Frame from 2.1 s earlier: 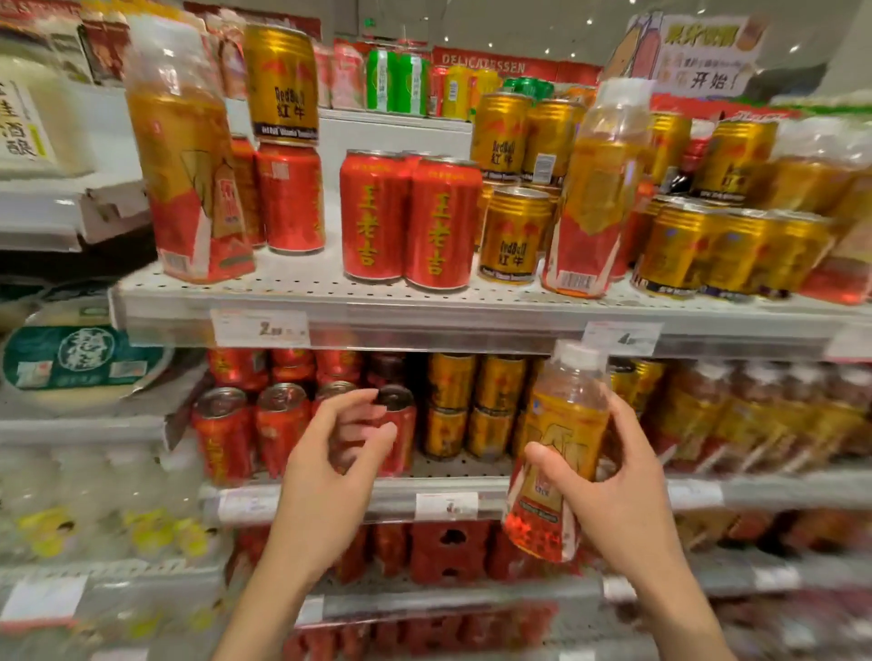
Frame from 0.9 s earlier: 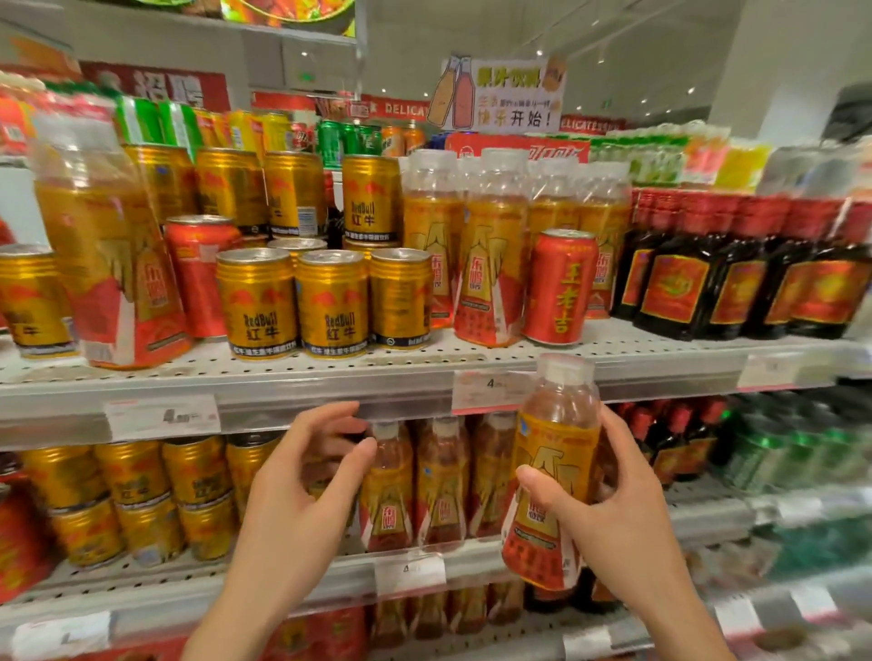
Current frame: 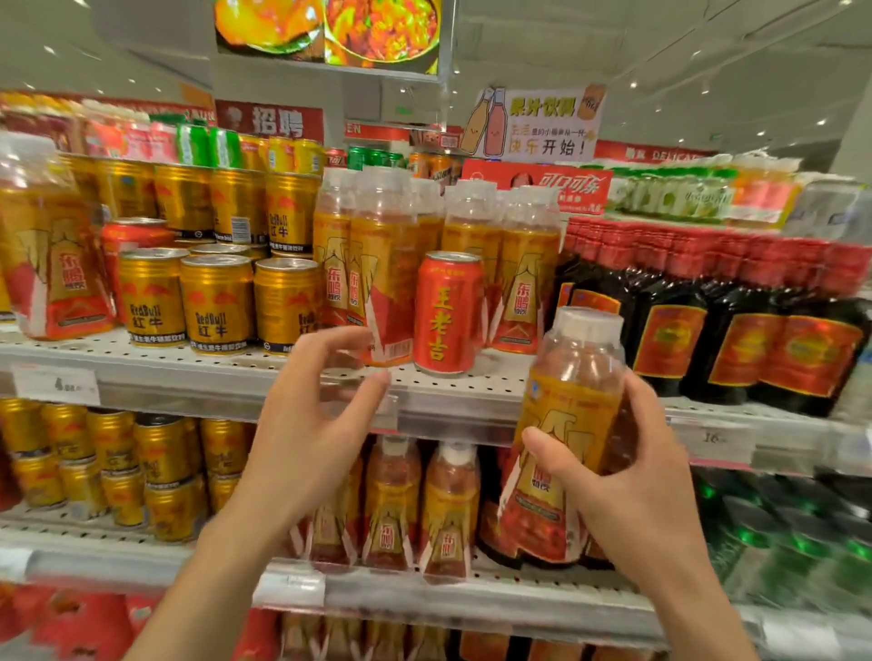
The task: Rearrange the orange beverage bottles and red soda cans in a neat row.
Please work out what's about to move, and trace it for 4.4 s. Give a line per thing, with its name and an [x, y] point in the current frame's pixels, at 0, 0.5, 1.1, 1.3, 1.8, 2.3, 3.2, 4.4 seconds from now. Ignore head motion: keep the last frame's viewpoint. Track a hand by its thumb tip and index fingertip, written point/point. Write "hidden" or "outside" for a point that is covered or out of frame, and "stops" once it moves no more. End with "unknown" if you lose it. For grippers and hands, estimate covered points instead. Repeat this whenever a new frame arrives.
orange beverage bottle: [561, 439] [518, 293] [525, 284] [532, 258] stops
orange beverage bottle: [383, 270] [383, 270] [386, 271] [387, 271] [387, 270] [413, 271] [436, 272] [436, 272]
red soda can: [448, 312] [448, 312] [448, 312] [448, 312] [449, 310] [468, 331] [415, 501] [131, 558]
left hand: [386, 369]/[376, 330] [400, 314]/[351, 227] [392, 319]/[354, 235] [392, 318]/[355, 236] [383, 309]/[355, 232] [391, 311]/[381, 240] [263, 445]/[265, 403] [10, 496]/[27, 466]
right hand: [533, 447]/[589, 352] [490, 289]/[564, 225] [514, 300]/[572, 255] [453, 294]/[483, 253] [421, 305]/[468, 260] [442, 306]/[502, 271] [380, 493]/[437, 446] [68, 545]/[147, 496]

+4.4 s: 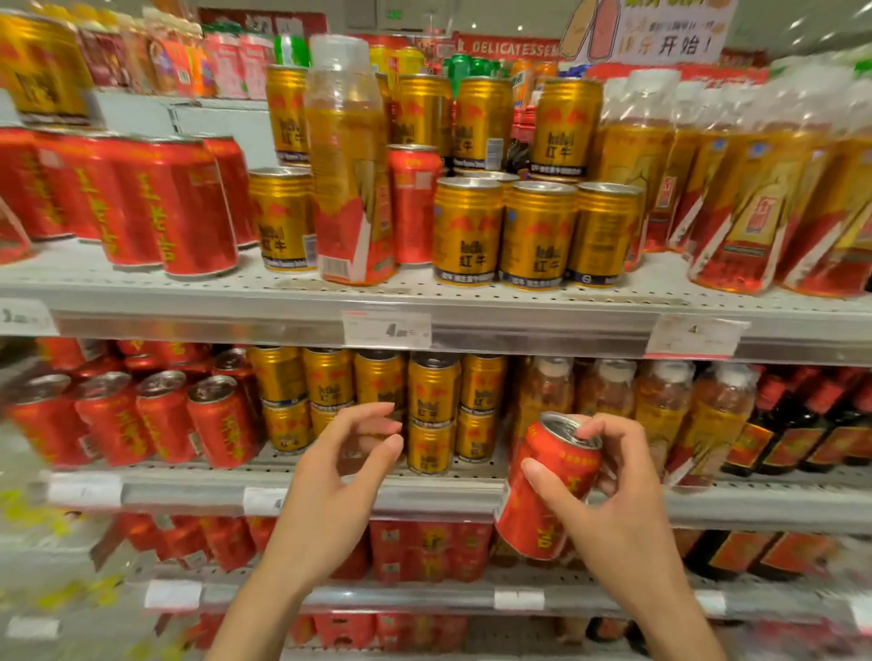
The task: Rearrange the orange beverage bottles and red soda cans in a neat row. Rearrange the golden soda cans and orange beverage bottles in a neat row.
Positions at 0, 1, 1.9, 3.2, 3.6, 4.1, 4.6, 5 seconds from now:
red soda can: [548, 487] [24, 208] [31, 205] stops
golden Red Bull can: [44, 71] [44, 71] [44, 71] outside [56, 252] [346, 383] [520, 355] [481, 245]
left hand: [397, 439]/[398, 411] outside outside outside outside [180, 369]/[163, 319] [327, 344]/[312, 295] [348, 212]/[296, 137]
right hand: [531, 479]/[572, 430] outside outside/[1, 118] outside outside/[50, 157] [288, 389]/[370, 307] [493, 364]/[551, 274] [446, 263]/[500, 156]

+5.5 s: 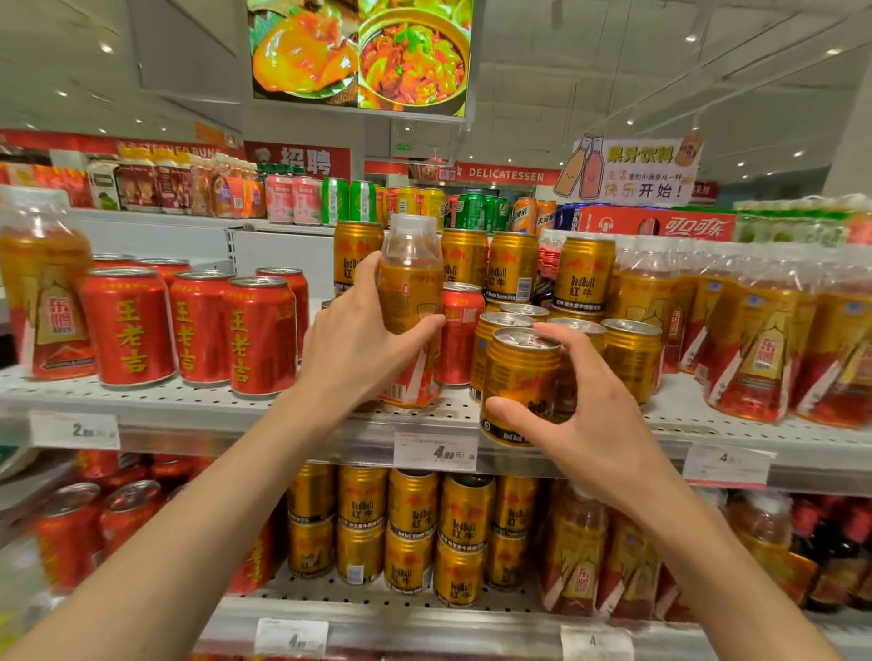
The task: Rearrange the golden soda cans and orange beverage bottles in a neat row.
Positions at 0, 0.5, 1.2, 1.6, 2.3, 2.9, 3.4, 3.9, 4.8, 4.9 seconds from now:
golden Red Bull can: [519, 387] [491, 361] [397, 353] [408, 347] stops
orange beverage bottle: [410, 311] [350, 321] [305, 325] [290, 338] [348, 406] [665, 491] [779, 425] [735, 344] stops
left hand: [446, 311]/[381, 242] [380, 320]/[328, 250] [334, 331]/[280, 244] [294, 328]/[262, 270] [278, 388]/[296, 355] [555, 501]/[527, 462] [643, 428]/[630, 388] [590, 376]/[581, 326] [516, 378]/[498, 314] [519, 376]/[499, 314]
right hand: [494, 404]/[534, 321] [468, 384]/[499, 313] [378, 372]/[392, 303] [345, 388]/[366, 323] [306, 470]/[372, 372] [683, 551]/[677, 459] [798, 481]/[796, 396] [723, 381]/[775, 325] [625, 370]/[625, 341] [597, 361]/[597, 329]

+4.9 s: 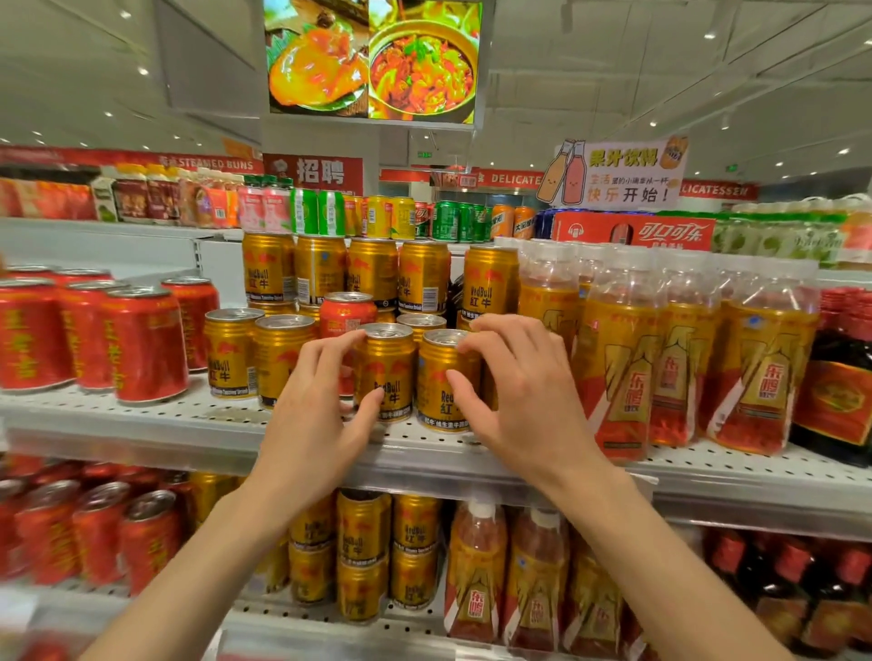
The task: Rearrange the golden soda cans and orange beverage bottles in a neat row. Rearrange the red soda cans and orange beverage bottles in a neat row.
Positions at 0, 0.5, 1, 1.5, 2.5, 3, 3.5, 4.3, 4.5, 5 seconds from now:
red soda can: [346, 324] [346, 324] [343, 344] [338, 264] [230, 488] [144, 494] outside [70, 354] [86, 346] [93, 342]
left hand: [382, 389]/[362, 325] [290, 355]/[293, 318] [273, 354]/[280, 329] [273, 354]/[280, 329] [102, 484]/[105, 450] [26, 469]/[31, 435] outside outside [6, 374]/outside outside
right hand: [455, 375]/[463, 342] [415, 362]/[440, 333] [316, 351]/[356, 295] [306, 254]/[361, 213] [177, 487]/[268, 418] [72, 494]/[186, 425] outside/[13, 386] outside/[68, 293] [17, 341]/[90, 292] [15, 331]/[93, 287]

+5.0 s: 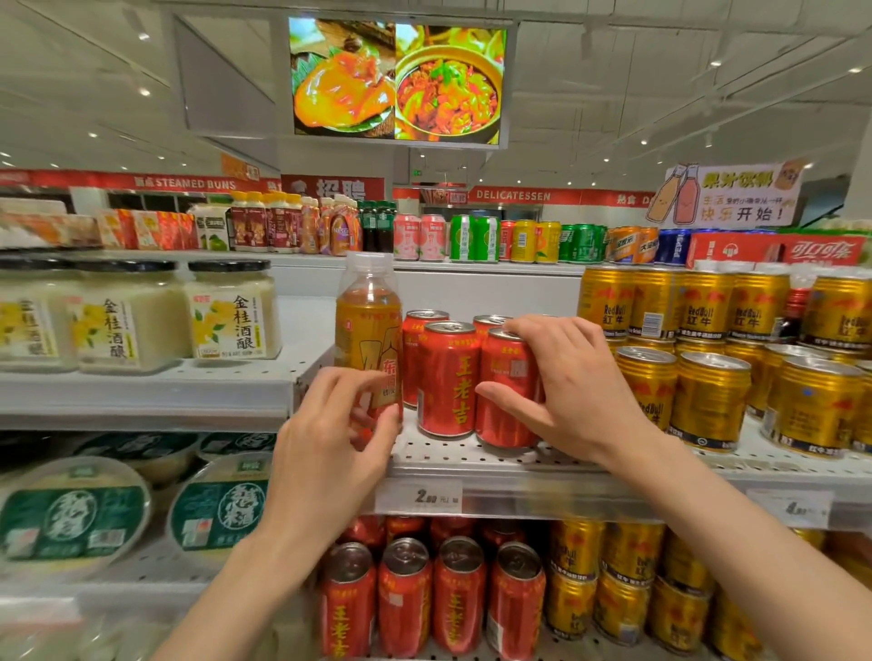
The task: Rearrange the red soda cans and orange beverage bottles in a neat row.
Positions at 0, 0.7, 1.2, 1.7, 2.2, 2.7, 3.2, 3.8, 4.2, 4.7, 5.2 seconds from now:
orange beverage bottle: [368, 338] [371, 344] [456, 399] [506, 512] [626, 635] outside outside outside outside outside outside
left hand: [398, 411]/[389, 378] [399, 308]/[350, 253] [469, 360]/[446, 289] [409, 484]/[403, 440] [460, 608]/[452, 560] [695, 626]/[662, 578] [788, 588]/[748, 543] outside outside outside outside
right hand: [482, 384]/[507, 332] [483, 382]/[498, 329] [440, 441]/[457, 350] [477, 547]/[503, 481] outside/[625, 600] outside outside outside outside outside outside

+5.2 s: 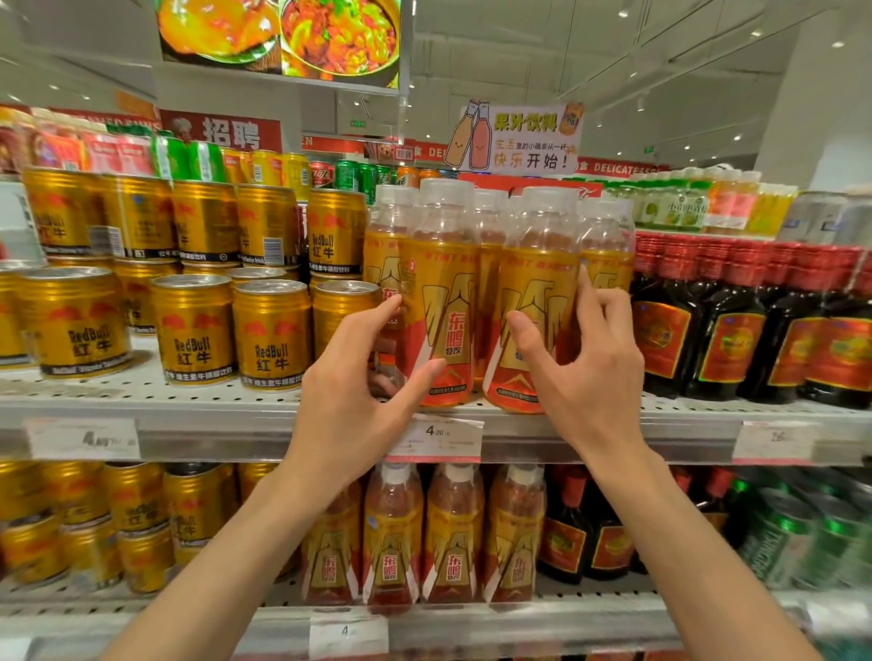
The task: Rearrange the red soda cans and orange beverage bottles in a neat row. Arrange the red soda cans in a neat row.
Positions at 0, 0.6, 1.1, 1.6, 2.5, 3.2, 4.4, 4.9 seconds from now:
left hand: [438, 362]/[397, 292] [458, 368]/[404, 292] [412, 381]/[385, 320] [201, 561]/[204, 525] outside outside outside outside
right hand: [519, 309]/[577, 267] [518, 333]/[577, 277] [544, 370]/[570, 331] [383, 562]/[383, 540] outside outside outside outside

